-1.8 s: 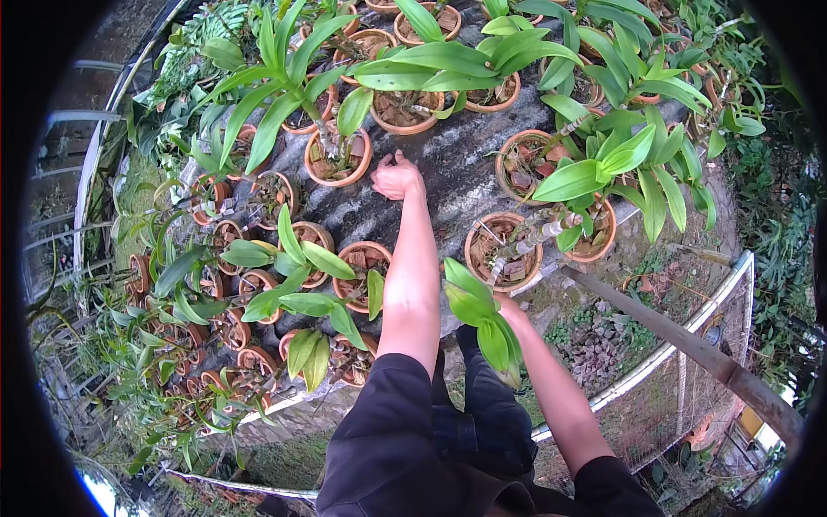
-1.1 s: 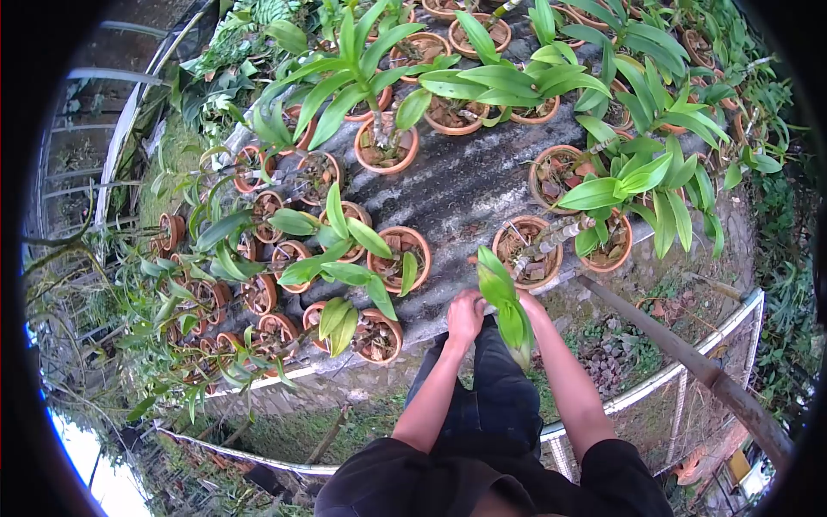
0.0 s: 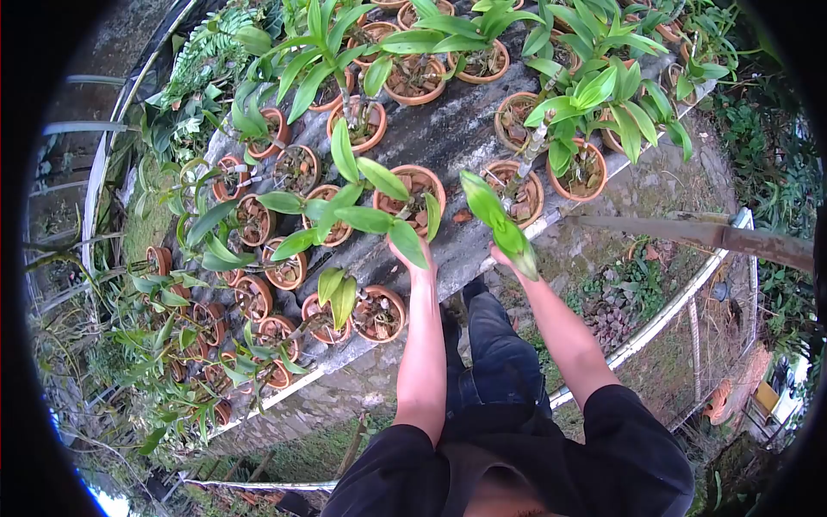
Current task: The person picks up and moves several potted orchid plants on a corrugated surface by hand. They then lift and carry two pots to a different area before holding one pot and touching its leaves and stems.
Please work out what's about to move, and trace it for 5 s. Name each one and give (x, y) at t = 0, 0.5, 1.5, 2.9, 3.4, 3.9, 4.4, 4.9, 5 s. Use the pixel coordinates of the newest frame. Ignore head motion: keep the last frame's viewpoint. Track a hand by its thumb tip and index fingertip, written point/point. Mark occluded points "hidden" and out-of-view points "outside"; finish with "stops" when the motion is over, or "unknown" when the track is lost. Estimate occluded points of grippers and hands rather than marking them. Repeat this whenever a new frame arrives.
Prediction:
terracotta pot with green-leaved orchid: (408, 200) (459, 135) stops
terracotta pot with broad-leaved orchid: (328, 215) (328, 215) (328, 215) (332, 224) (342, 268) stops
left hand: (406, 222)/(395, 214) (448, 149)/(437, 143) (432, 266)/(434, 271) (375, 336)/(371, 327) stops
right hand: (487, 241)/(494, 228) (486, 244)/(486, 241) (493, 249)/(503, 240) (347, 232)/(354, 209) (357, 273)/(352, 239) (358, 220)/(353, 205) (331, 173)/(329, 171) (337, 193)/(331, 189) (339, 194)/(340, 194)

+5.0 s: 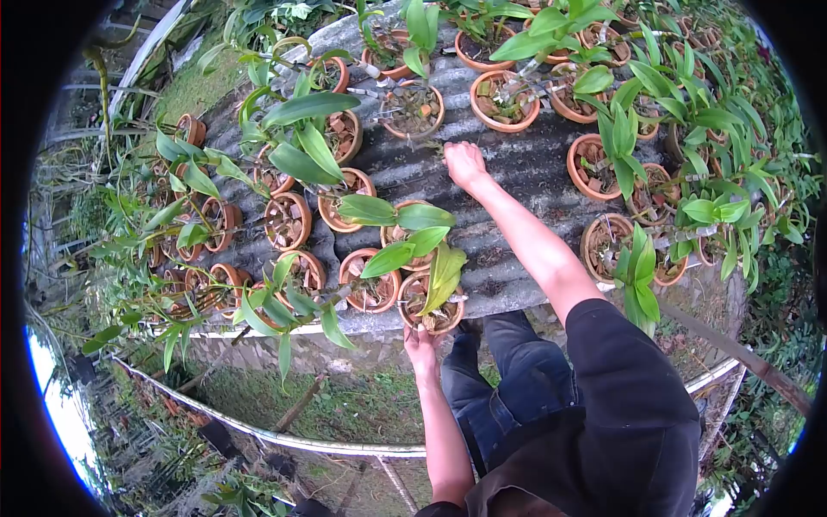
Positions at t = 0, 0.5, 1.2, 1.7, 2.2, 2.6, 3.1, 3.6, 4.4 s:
right hand: (450, 159)/(449, 159) (497, 227)/(495, 227) (413, 170)/(413, 166) (397, 156)/(399, 154) (399, 159)/(403, 157) (467, 210)/(469, 207) (512, 234)/(515, 229) (496, 139)/(502, 139) (491, 148)/(493, 142)

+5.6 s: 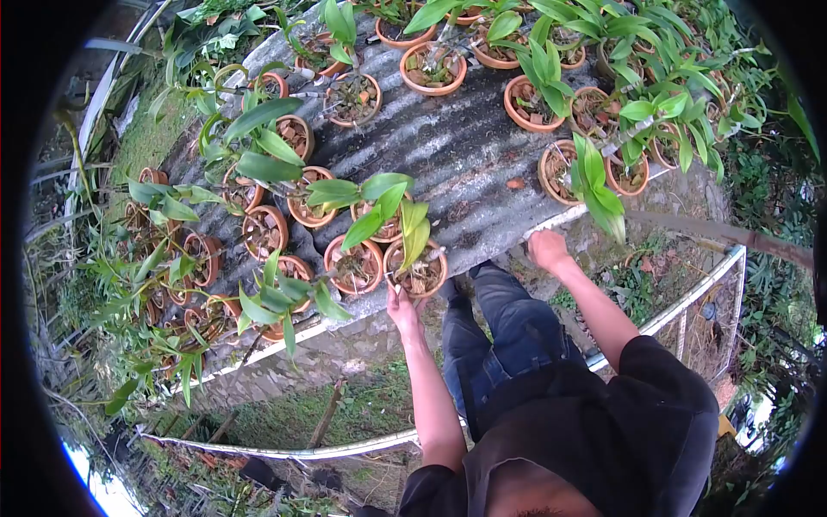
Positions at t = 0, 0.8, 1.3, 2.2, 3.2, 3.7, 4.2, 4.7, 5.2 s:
terracotta pot with broad-leaved orchid: (381, 212) (381, 212) (387, 199) (472, 124) stops
terracotta pot with yellow-leaved orchid: (415, 266) (414, 266) (414, 267) (402, 171) (392, 153) stops
terracotta pot with tall leafy orchid: (353, 265) (353, 265) (353, 265) (353, 265) (353, 265) (357, 261) (445, 227) (500, 195) (505, 190)
left hand: (398, 286)/(403, 280) (398, 286)/(404, 279) (393, 285)/(401, 278) (382, 195)/(393, 190) (404, 276)/(415, 279) (343, 286)/(346, 278) (420, 244)/(419, 232) (475, 204)/(474, 194) (447, 240)/(441, 232)
right hand: (536, 248)/(534, 242) (395, 197)/(392, 186) (406, 178)/(399, 172) (496, 125)/(492, 124) (466, 202)/(468, 206) (368, 249)/(370, 239) (472, 224)/(472, 220) (525, 195)/(522, 191) (531, 190)/(525, 190)

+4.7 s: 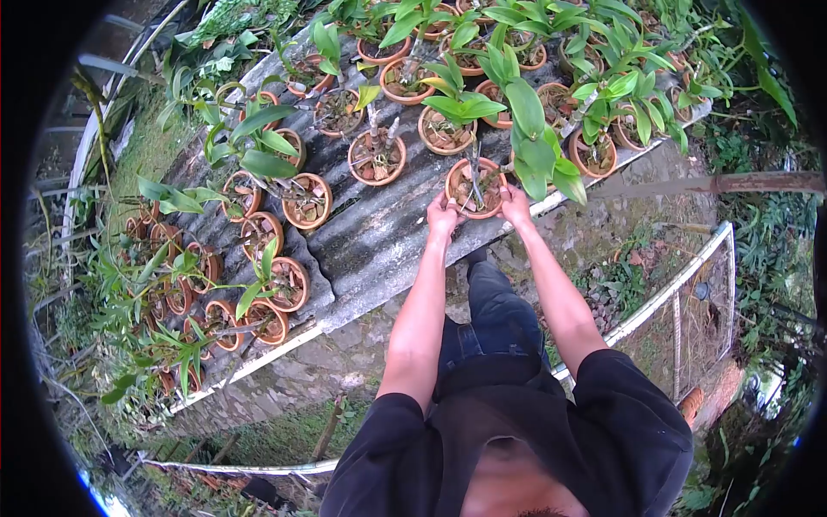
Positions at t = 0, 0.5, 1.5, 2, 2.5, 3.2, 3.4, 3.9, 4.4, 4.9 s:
terracotta pot with thin-stemmed orchid: (284, 283) (284, 283) (284, 284) (335, 276) (418, 217) stops
left hand: (453, 197)/(452, 188) (429, 230)/(424, 225) (296, 300)/(288, 296) (338, 296)/(327, 286) (413, 236)/(401, 223) (409, 240)/(400, 229) (393, 252)/(390, 240) (305, 331)/(302, 326) (271, 339)/(280, 324) (276, 337)/(274, 330)
right hand: (500, 186)/(497, 184) (504, 181)/(499, 183) (472, 298)/(480, 289) (488, 299)/(493, 292) (533, 273)/(536, 267) (465, 251)/(467, 245) (445, 259)/(449, 253) (399, 286)/(406, 278) (391, 299)/(398, 290) (396, 306)/(403, 297)

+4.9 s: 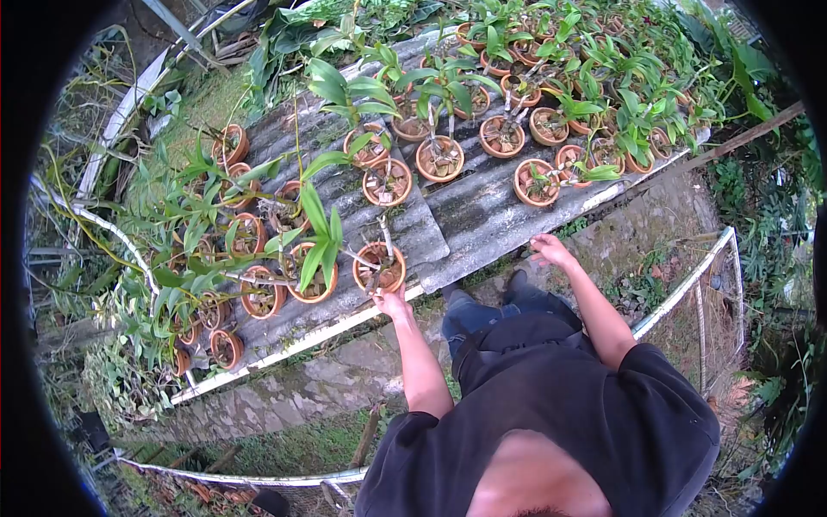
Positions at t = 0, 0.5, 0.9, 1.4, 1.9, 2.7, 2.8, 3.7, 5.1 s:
terracotta pot with narrow-leaved orchid: (379, 268) (466, 230) (486, 203) (475, 210) stops
terracotta pot with large thick-stemmed orchid: (367, 145) (367, 145) (367, 145) (367, 145) (367, 145) (367, 145) (367, 145) (369, 147) (318, 92)
left hand: (378, 287)/(374, 283) (448, 240)/(446, 233) (469, 213)/(465, 209) (457, 219)/(456, 216) (400, 220)/(400, 222) (359, 170)/(358, 170) (356, 189)/(351, 187) (360, 163)/(360, 160) (298, 113)/(302, 109)
right hand: (530, 241)/(529, 240) (540, 248)/(539, 247) (563, 256)/(562, 255) (553, 242)/(551, 242) (532, 234)/(529, 235) (521, 290)/(521, 290) (513, 290)/(513, 290) (505, 288)/(505, 287) (525, 279)/(523, 275)

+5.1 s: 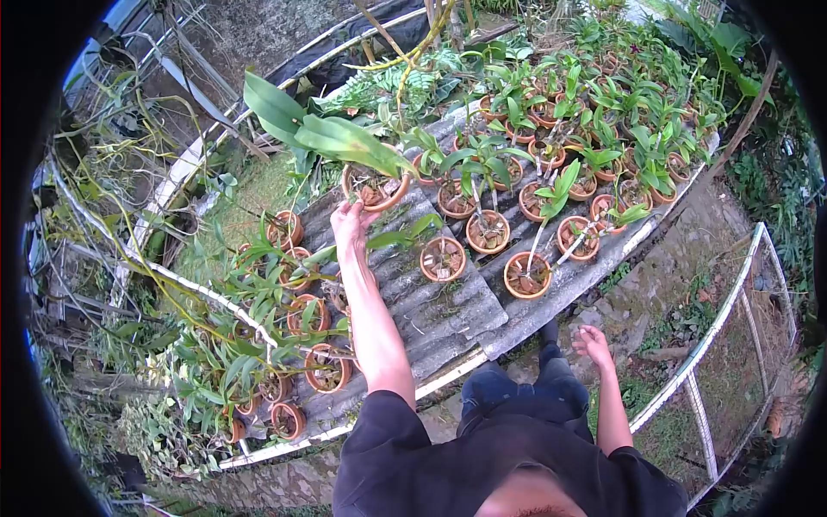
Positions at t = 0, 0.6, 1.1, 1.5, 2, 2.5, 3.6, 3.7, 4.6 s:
terracotta pot with large thick-stemmed orchid: (375, 180) (469, 270) (523, 317) (528, 304) (556, 316) (582, 315) (630, 289) (631, 289) (638, 286)
left hand: (359, 199)/(362, 196) (445, 306)/(436, 292) (517, 354)/(501, 349) (520, 346)/(509, 343) (528, 348)/(512, 333) (555, 347)/(548, 318) (612, 318)/(596, 301) (614, 318)/(597, 301) (621, 314)/(603, 297)
right hand: (581, 329)/(578, 326) (560, 265)/(554, 251) (565, 292)/(561, 284) (532, 166)/(509, 143) (570, 276)/(552, 272) (605, 296)/(589, 280) (650, 263)/(649, 258) (651, 263)/(650, 258) (659, 264)/(654, 251)

